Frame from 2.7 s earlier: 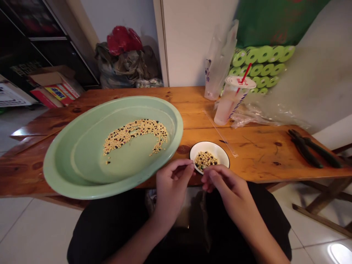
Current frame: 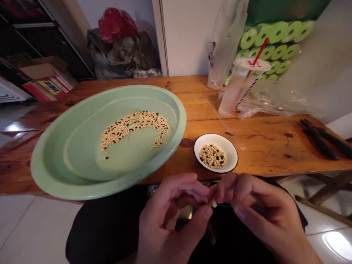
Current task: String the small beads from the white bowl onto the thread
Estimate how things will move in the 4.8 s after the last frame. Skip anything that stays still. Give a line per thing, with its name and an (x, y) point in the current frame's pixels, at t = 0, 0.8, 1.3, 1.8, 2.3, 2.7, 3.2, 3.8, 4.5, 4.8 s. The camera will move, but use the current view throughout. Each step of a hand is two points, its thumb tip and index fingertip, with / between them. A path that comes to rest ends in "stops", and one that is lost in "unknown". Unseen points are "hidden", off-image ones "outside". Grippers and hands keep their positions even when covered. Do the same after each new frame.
thin green thread: (224, 205) (220, 172) (219, 168) (216, 181) (221, 184) (222, 187) stops
left hand: (203, 207)/(202, 181) (201, 173)/(205, 167) (200, 173)/(204, 164) (201, 181)/(202, 172) (202, 182)/(196, 168) (201, 186)/(195, 169) (200, 187)/(195, 168) (200, 188)/(194, 167) (202, 191)/(196, 168) (202, 192)/(200, 174)
right hand: (232, 201)/(242, 217) (251, 170)/(246, 169) (228, 169)/(224, 168) (227, 176)/(226, 185) (234, 185)/(235, 196) (236, 187)/(235, 199) (237, 189)/(235, 200) (235, 188)/(235, 200) (234, 189)/(234, 200) (230, 187)/(231, 198)

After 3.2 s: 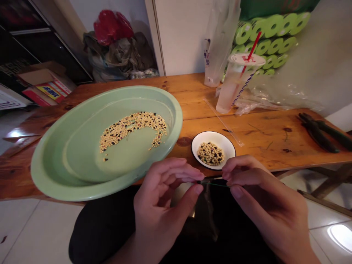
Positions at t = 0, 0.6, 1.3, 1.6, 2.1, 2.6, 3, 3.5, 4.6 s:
left hand: (197, 184)/(189, 165) (196, 185)/(188, 165) (198, 188)/(190, 165) (198, 189)/(194, 171) (200, 196)/(210, 188) (196, 188)/(204, 181) (197, 166)/(201, 167) (200, 170)/(207, 175) (136, 128)/(137, 125)
right hand: (232, 185)/(230, 195) (230, 184)/(229, 195) (229, 185)/(230, 196) (226, 183)/(227, 194) (225, 186)/(229, 198) (223, 182)/(225, 192) (236, 164)/(237, 155) (220, 169)/(217, 172) (220, 168)/(220, 175)

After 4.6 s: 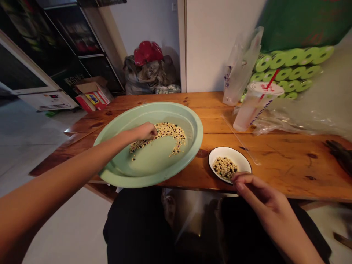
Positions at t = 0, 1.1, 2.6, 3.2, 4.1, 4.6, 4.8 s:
left hand: (159, 136)/(159, 133) (161, 127)/(152, 127) (215, 205)/(188, 214) (213, 202)/(188, 217) (221, 192)/(196, 199) (226, 182)/(203, 188) (230, 181)/(203, 184)
right hand: (236, 182)/(235, 188) (235, 180)/(234, 187) (243, 209)/(255, 225) (239, 207)/(253, 224) (230, 188)/(231, 195) (232, 175)/(227, 175) (223, 177)/(213, 179)

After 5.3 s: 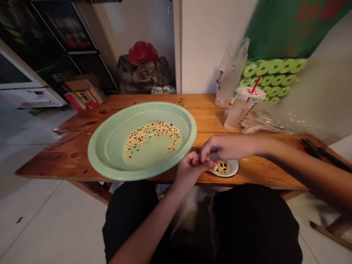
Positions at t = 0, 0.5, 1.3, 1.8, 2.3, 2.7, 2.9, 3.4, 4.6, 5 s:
left hand: (216, 163)/(194, 166) (213, 160)/(202, 164) (214, 176)/(193, 183) (209, 194)/(182, 200) (209, 199)/(185, 211) (200, 200)/(193, 223) (198, 205)/(209, 205) (199, 198)/(208, 190) (205, 185)/(183, 186) (202, 182)/(180, 184)
right hand: (210, 161)/(206, 170) (212, 155)/(211, 161) (230, 165)/(226, 168) (218, 196)/(225, 185) (217, 205)/(224, 187) (215, 207)/(219, 193) (214, 204)/(216, 188) (208, 196)/(209, 200) (224, 149)/(225, 155) (224, 146)/(225, 147)

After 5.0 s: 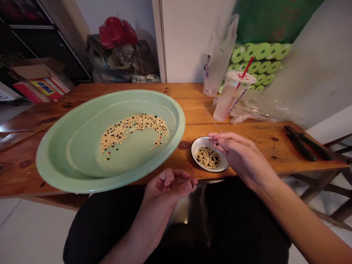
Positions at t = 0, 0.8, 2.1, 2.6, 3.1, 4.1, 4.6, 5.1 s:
left hand: (194, 185)/(168, 190) (191, 190)/(170, 212) (186, 200)/(192, 216) (191, 202)/(194, 211) (189, 194)/(192, 214) (190, 192)/(187, 216) (188, 189)/(182, 211) (182, 190)/(175, 207)
right hand: (217, 139)/(217, 140) (201, 191)/(198, 191) (202, 190)/(199, 199) (200, 190)/(199, 203) (200, 187)/(198, 197) (222, 159)/(212, 153) (222, 160)/(216, 161) (201, 195)/(201, 195)

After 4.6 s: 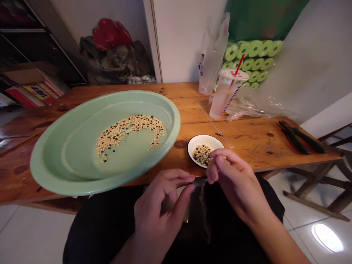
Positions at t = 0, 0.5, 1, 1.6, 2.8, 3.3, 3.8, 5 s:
left hand: (184, 187)/(177, 208) (178, 188)/(169, 204) (183, 190)/(168, 204) (194, 195)/(193, 193) (204, 145)/(207, 149) (209, 150)/(209, 155) (122, 108)/(131, 119) (117, 156)/(113, 155)
right hand: (216, 156)/(210, 157) (197, 191)/(196, 192) (198, 199)/(198, 199) (193, 193)/(197, 202) (220, 156)/(217, 154) (214, 160)/(213, 162) (223, 158)/(221, 167) (219, 161)/(217, 169)

